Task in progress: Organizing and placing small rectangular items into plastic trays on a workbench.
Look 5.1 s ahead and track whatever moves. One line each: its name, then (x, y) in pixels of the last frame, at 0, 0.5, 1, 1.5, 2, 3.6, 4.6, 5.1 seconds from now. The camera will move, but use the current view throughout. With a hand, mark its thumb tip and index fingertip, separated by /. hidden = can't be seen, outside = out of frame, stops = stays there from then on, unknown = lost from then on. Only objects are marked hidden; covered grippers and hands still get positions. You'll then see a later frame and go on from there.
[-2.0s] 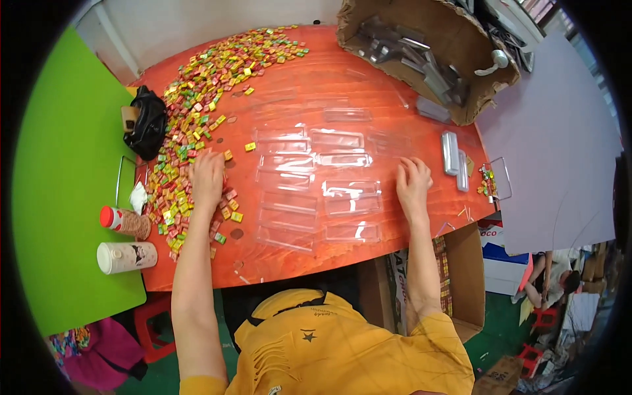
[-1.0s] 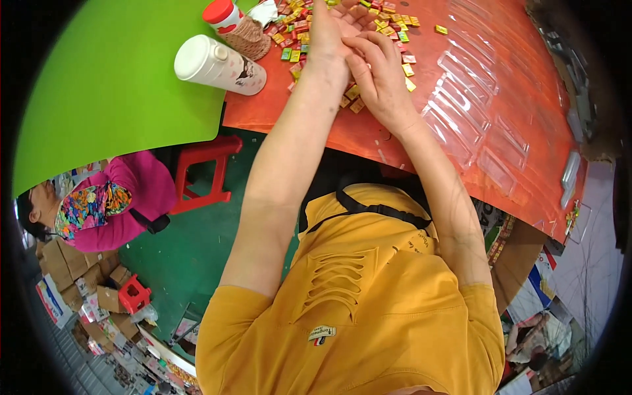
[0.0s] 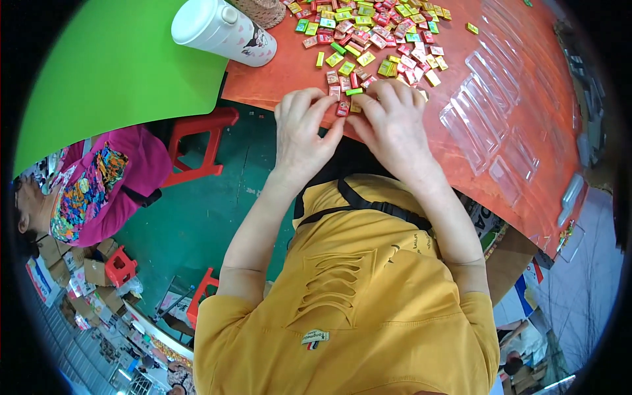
row of mostly yellow wrapped candies: hidden hidden hidden hidden hidden (369, 120) (379, 122) (384, 124)
left hand: (338, 119)/(332, 95) (347, 120)/(343, 99) (365, 133)/(363, 112) (376, 124)/(371, 102) (371, 129)/(371, 111) (375, 134)/(376, 112) (376, 134)/(376, 114) (373, 136)/(375, 107)
right hand: (360, 114)/(360, 95) (367, 121)/(366, 100) (398, 123)/(403, 103) (394, 127)/(399, 106) (400, 133)/(408, 121) (388, 131)/(388, 114) (424, 116)/(416, 93) (400, 138)/(404, 114)

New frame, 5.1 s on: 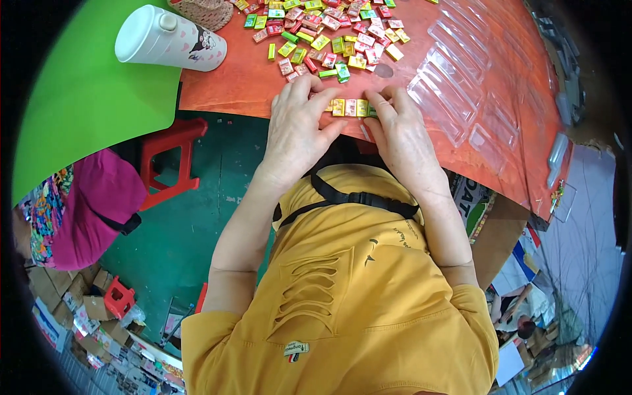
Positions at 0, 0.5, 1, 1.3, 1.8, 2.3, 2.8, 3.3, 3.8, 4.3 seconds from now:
row of mostly yellow wrapped candies: (350, 108) (349, 109) (351, 108) (357, 111) (441, 114) (441, 109) (443, 111) (441, 110) stops
yellow wrapped candy: hidden hidden (387, 109) (387, 107) (419, 136) (421, 136) (445, 137) (468, 137) (458, 138) (453, 138)
left hand: (340, 122)/(338, 91) (343, 127)/(340, 92) (349, 124)/(341, 92) (347, 124)/(351, 98) (422, 113)/(432, 100) (409, 100)/(413, 82) (406, 99)/(411, 83) (408, 102)/(416, 84) (406, 102)/(413, 87) (403, 101)/(420, 79)
right hand: (370, 119)/(370, 94) (363, 74)/(363, 60) (387, 125)/(394, 96) (376, 124)/(372, 99) (442, 131)/(447, 110) (423, 143)/(430, 127) (452, 142)/(463, 129) (461, 141)/(466, 124) (453, 144)/(459, 128) (441, 145)/(452, 130)

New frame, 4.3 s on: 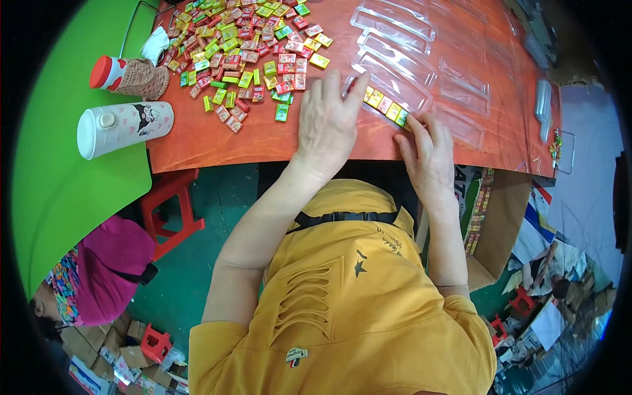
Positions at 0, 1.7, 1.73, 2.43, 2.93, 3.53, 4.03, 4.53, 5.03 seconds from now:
green wrapped candy: hidden hidden hidden (202, 132) (415, 116) hidden hidden hidden hidden
left hand: (348, 104)/(357, 76) (276, 110)/(272, 106) (268, 114)/(264, 109) (205, 131)/(193, 124) (308, 150)/(300, 125) (262, 155)/(261, 145) (232, 145)/(228, 134) (246, 128)/(230, 116) (249, 136)/(238, 125)
right hand: (403, 136)/(410, 117) (318, 121)/(312, 101) (318, 121)/(312, 100) (308, 134)/(297, 114) (416, 122)/(411, 109) (566, 152)/(569, 145) (352, 145)/(334, 132) (266, 122)/(250, 110) (256, 123)/(240, 106)

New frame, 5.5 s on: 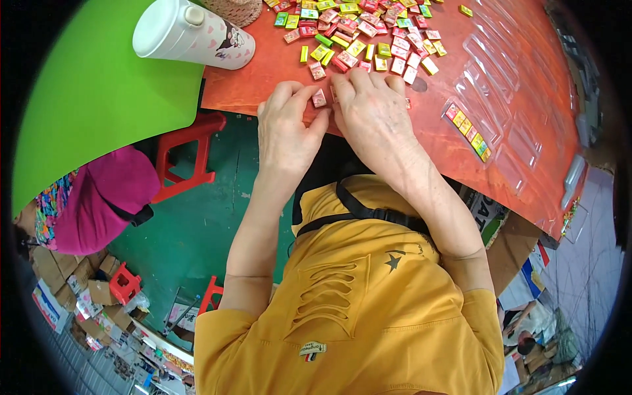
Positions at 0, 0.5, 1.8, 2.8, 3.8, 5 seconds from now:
row of mostly pink wrapped candies: hidden hidden hidden (377, 106) (350, 99) (356, 98)
left hand: (323, 110)/(316, 96) (357, 116)/(356, 97) (369, 108)/(370, 90) (377, 121)/(376, 99) (350, 114)/(346, 93) (351, 114)/(347, 89)
right hand: (342, 101)/(341, 91) (400, 136)/(407, 116) (397, 123)/(407, 102) (393, 117)/(390, 93) (381, 85)/(378, 67) (378, 109)/(370, 83)

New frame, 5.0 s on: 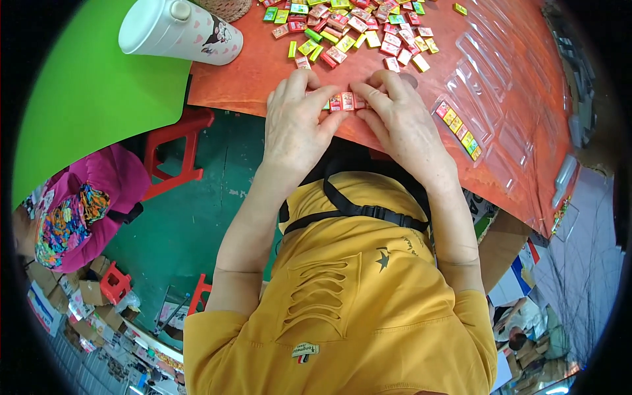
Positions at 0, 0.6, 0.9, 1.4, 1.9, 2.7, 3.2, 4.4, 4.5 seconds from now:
row of mostly pink wrapped candies: (346, 102) (346, 109) (347, 110) (429, 115) (477, 113) stops
left hand: (341, 115)/(337, 90) (326, 125)/(324, 98) (335, 124)/(334, 97) (407, 117)/(420, 97) (462, 103)/(473, 86) (397, 84)/(393, 59) (363, 106)/(364, 87) (376, 105)/(381, 82) (371, 106)/(375, 82)
right hand: (369, 111)/(361, 85) (373, 121)/(368, 91) (371, 120)/(367, 95) (441, 130)/(445, 112) (484, 139)/(495, 123) (439, 98)/(439, 78) (388, 108)/(389, 83) (397, 106)/(388, 83) (392, 107)/(383, 84)

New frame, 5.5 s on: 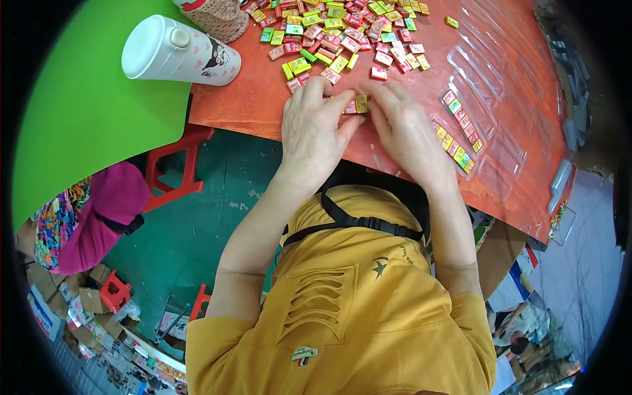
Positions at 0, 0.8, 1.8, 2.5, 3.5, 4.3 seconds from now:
row of red and yellow wrapped candies: (354, 105) (356, 106) (359, 104) (352, 110) (453, 110) (469, 102)
left hand: (355, 121)/(350, 95) (357, 122)/(352, 97) (356, 122)/(349, 96) (337, 125)/(338, 96) (442, 113)/(449, 99) (451, 97)/(453, 93)
right hand: (376, 106)/(368, 82) (394, 85)/(385, 60) (404, 94)/(401, 77) (382, 118)/(374, 93) (457, 124)/(463, 105) (482, 122)/(481, 109)

